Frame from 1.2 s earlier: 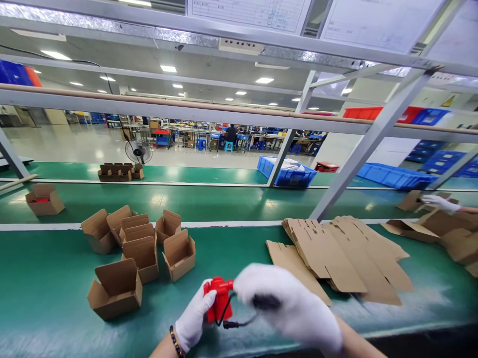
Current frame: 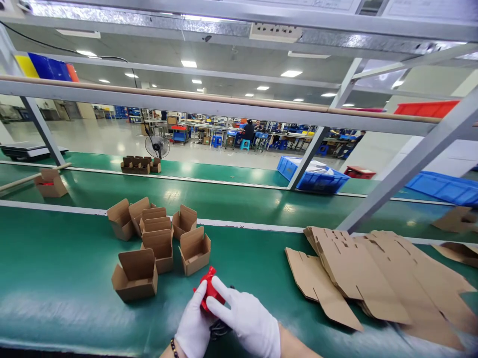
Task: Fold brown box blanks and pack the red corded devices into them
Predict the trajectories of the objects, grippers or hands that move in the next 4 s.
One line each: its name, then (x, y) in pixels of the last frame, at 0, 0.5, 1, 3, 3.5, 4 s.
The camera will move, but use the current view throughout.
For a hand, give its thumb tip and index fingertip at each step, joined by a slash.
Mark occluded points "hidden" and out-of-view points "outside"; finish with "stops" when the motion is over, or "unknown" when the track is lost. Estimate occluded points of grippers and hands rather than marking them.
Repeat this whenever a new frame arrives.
red corded device: (211, 293) (235, 286) (221, 290) (231, 303) (233, 319) (226, 293)
open brown cardboard box: (195, 252) (195, 252) (222, 279) hidden (239, 308) hidden
left hand: (208, 280)/(216, 282) (188, 273)/(188, 260) (211, 307)/(200, 278) unknown
right hand: (220, 309)/(208, 299) (243, 294)/(239, 273) (235, 304)/(221, 285) (205, 348)/(208, 334) (240, 300)/(242, 319) (236, 278)/(232, 276)

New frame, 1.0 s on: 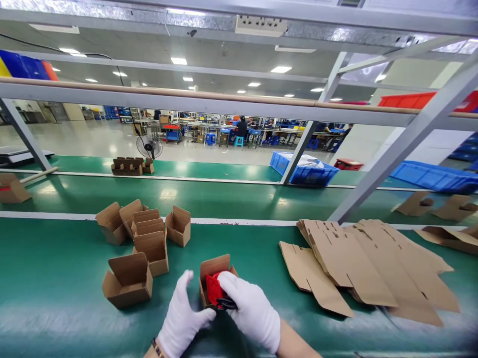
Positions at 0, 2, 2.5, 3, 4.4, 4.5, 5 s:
red corded device: (217, 290) (225, 303) (229, 319) (221, 293) (221, 289) stops
open brown cardboard box: (217, 279) hidden (234, 307) hidden (221, 282) (222, 283) (220, 277)
right hand: (230, 303)/(216, 285) (200, 351)/(203, 337) (234, 299)/(237, 318) (231, 277)/(227, 275) (225, 317)/(212, 317) (225, 307)/(213, 303) (219, 309)/(210, 296)

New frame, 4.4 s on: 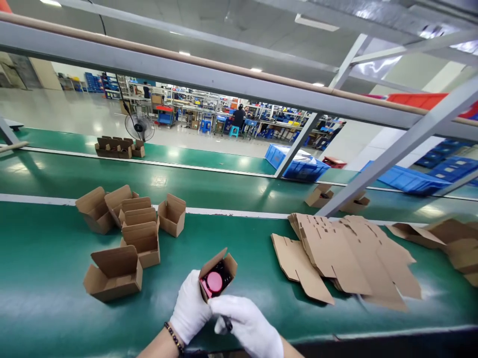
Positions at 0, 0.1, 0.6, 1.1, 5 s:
red corded device: (215, 281) (216, 282) (214, 278) (223, 228) (109, 178)
open brown cardboard box: (217, 276) (218, 278) (216, 272) (221, 230) (109, 176)
left hand: (216, 292)/(210, 282) (216, 291)/(210, 281) (214, 287)/(208, 279) (214, 277)/(207, 250) unknown
right hand: (220, 312)/(206, 312) (220, 301)/(207, 297) (213, 301)/(203, 288) (222, 243)/(210, 234) outside/(222, 303)

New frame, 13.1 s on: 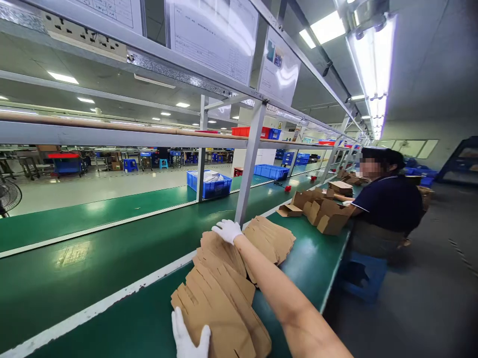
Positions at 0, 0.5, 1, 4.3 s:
stack of flat brown box blanks: (219, 298) (226, 306) (238, 333) (185, 334)
right hand: (213, 230)/(217, 226) (199, 249)/(201, 246) (254, 272)/(257, 271) unknown

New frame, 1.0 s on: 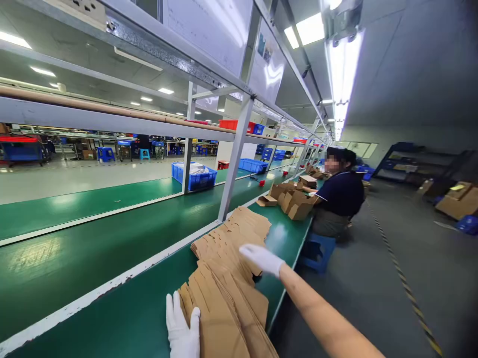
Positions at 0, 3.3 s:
stack of flat brown box blanks: (223, 308) (176, 316)
left hand: (190, 306)/(173, 293) (146, 294)/(158, 286)

